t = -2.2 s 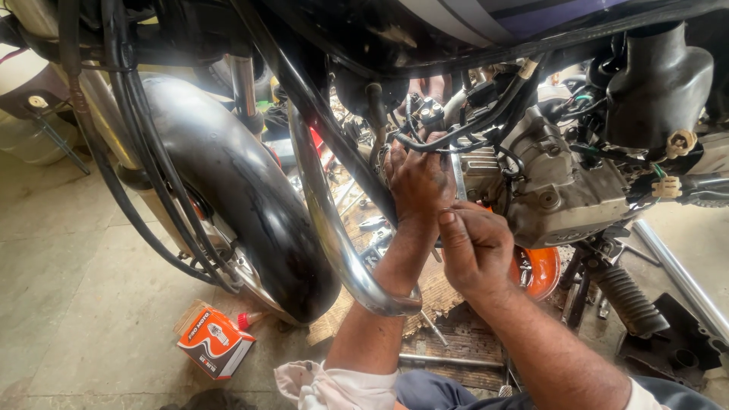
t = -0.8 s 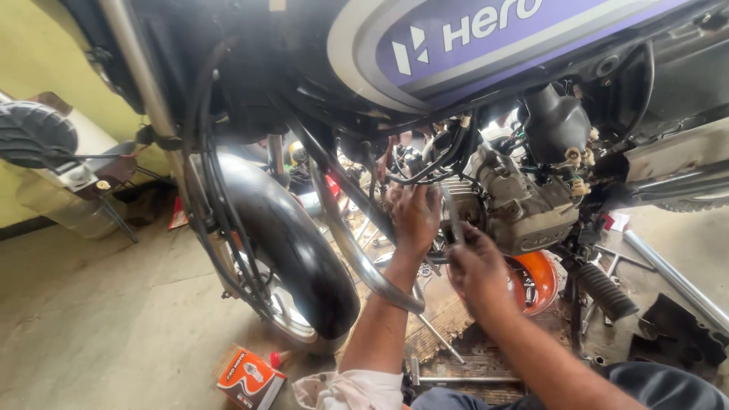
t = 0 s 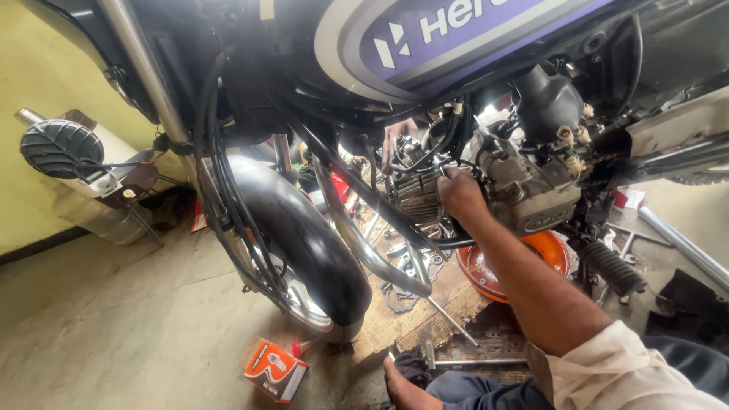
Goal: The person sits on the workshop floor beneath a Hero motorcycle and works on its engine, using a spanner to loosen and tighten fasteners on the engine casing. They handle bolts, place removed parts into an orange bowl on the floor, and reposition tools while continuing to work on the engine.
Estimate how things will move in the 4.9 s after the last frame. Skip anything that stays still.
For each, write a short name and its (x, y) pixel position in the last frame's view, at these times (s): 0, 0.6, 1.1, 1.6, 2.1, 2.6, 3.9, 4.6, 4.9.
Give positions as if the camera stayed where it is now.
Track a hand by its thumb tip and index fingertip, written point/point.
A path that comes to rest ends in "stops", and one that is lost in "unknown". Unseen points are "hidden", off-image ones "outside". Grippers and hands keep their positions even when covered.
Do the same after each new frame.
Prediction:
steel ring spanner: (447, 173) (446, 184) (464, 242) (482, 297) (500, 351) stops
grey metal sprocket cover: (690, 312) (690, 312) (690, 312) (690, 312) (690, 312) (690, 312) (646, 365) (642, 352) (632, 362)
right hand: (447, 178)/(447, 168) (444, 210)/(470, 181) (464, 339)/(466, 318) (453, 359)/(449, 343) (605, 248)/(599, 244) (650, 257)/(643, 258) (681, 368)/(692, 372) (681, 348)/(681, 359) (668, 350)/(664, 364)

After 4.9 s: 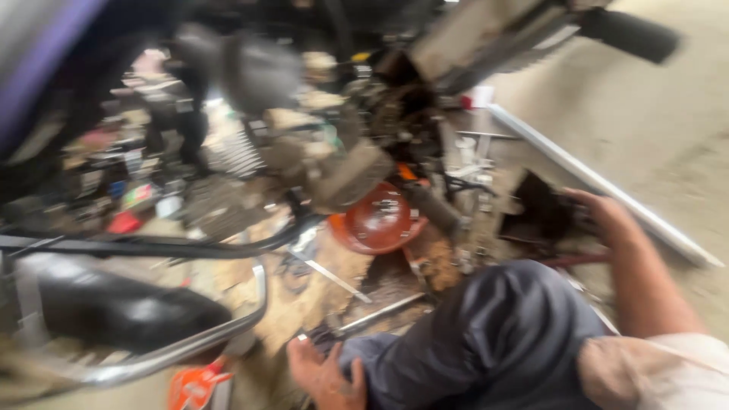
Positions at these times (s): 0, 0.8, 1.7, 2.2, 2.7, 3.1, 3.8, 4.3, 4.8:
grey metal sprocket cover: (542, 216) (526, 210) (534, 213) (542, 210) (546, 215) (546, 215) (563, 190) (512, 162) (500, 140)
left hand: (354, 363)/(336, 346) (355, 354)/(335, 338) (355, 355)/(333, 340) (357, 357)/(335, 341) (355, 354)/(335, 342) (362, 351)/(340, 339) (362, 343)/(339, 324) (465, 218)/(451, 199) (447, 195)/(453, 187)
right hand: (570, 194)/(571, 205) (530, 203)/(527, 198) (526, 205)/(526, 201) (539, 200)/(544, 197) (617, 191)/(620, 195) (607, 226)/(619, 223) (593, 170)/(605, 165) (550, 176)/(565, 166) (532, 147)/(490, 140)

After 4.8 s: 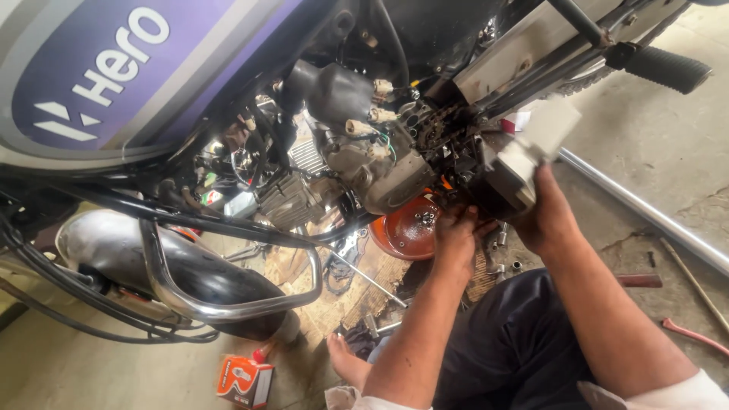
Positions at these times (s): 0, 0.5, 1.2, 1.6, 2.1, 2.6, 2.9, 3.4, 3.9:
grey metal sprocket cover: (518, 159) (459, 125) (449, 113) (444, 112) (445, 120) (444, 117) (438, 121) (444, 125) (438, 123)
left hand: (471, 207)/(477, 201) (415, 200)/(409, 198) (429, 162)/(399, 116) (436, 171)/(394, 114) (428, 174)/(396, 124) (424, 173)/(396, 122) (429, 163)/(397, 118) (431, 162)/(401, 121) (425, 158)/(394, 117)
right hand: (544, 164)/(509, 159) (450, 139)/(497, 142) (436, 140)/(470, 140) (446, 143)/(463, 121) (448, 152)/(473, 138) (443, 154)/(472, 139) (438, 154)/(468, 138) (468, 161)/(489, 141) (622, 237)/(627, 239)

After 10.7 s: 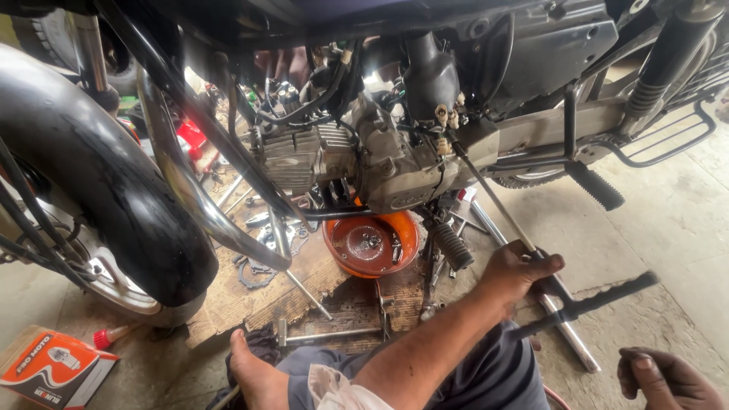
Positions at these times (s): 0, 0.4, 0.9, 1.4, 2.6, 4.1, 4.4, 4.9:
long T-handle socket wrench with black grip: (526, 241) (526, 242) (523, 248) (527, 239) (522, 249) (389, 375) (383, 371) (379, 364)
left hand: (557, 261)/(550, 260) (548, 260)/(549, 249) (535, 262)/(538, 237) (534, 256)/(536, 235) (529, 244)/(532, 233) (393, 375)/(388, 362) (389, 374)/(382, 361) (389, 371)/(380, 355)
right hand: (640, 354)/(630, 360) (631, 351)/(624, 357) (567, 323)/(578, 323) (558, 335)/(614, 300) (610, 344)/(571, 350) (427, 229)/(429, 228) (429, 218)/(430, 217) (416, 220)/(419, 219)

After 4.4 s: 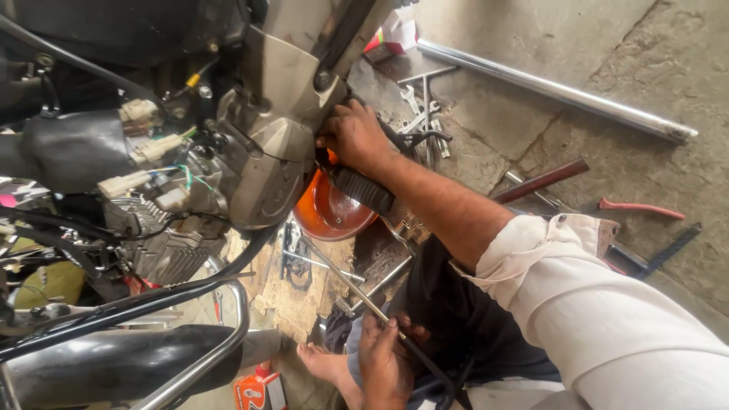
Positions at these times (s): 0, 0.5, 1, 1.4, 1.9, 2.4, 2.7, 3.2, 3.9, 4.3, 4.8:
long T-handle socket wrench with black grip: (387, 321) (381, 318) (379, 323) (375, 322) (398, 371) (498, 265) (434, 192) (398, 187) (418, 173) (420, 163) (419, 154)
left hand: (393, 321)/(384, 311) (390, 320)/(382, 305) (383, 322)/(373, 296) (379, 323)/(370, 295) (376, 334)/(362, 305) (454, 229)/(470, 201) (414, 179)/(401, 146) (407, 209)/(370, 170) (426, 205)/(431, 162) (425, 160)/(423, 166) (415, 154)/(412, 156)
right hand: (320, 142)/(323, 135) (315, 154)/(320, 143) (316, 152)/(317, 138) (323, 143)/(323, 131) (535, 392)/(503, 362) (576, 371)/(554, 277) (482, 247)/(460, 205) (439, 232)/(423, 197) (439, 203)/(432, 159) (514, 174)/(523, 152) (581, 187)/(567, 223)

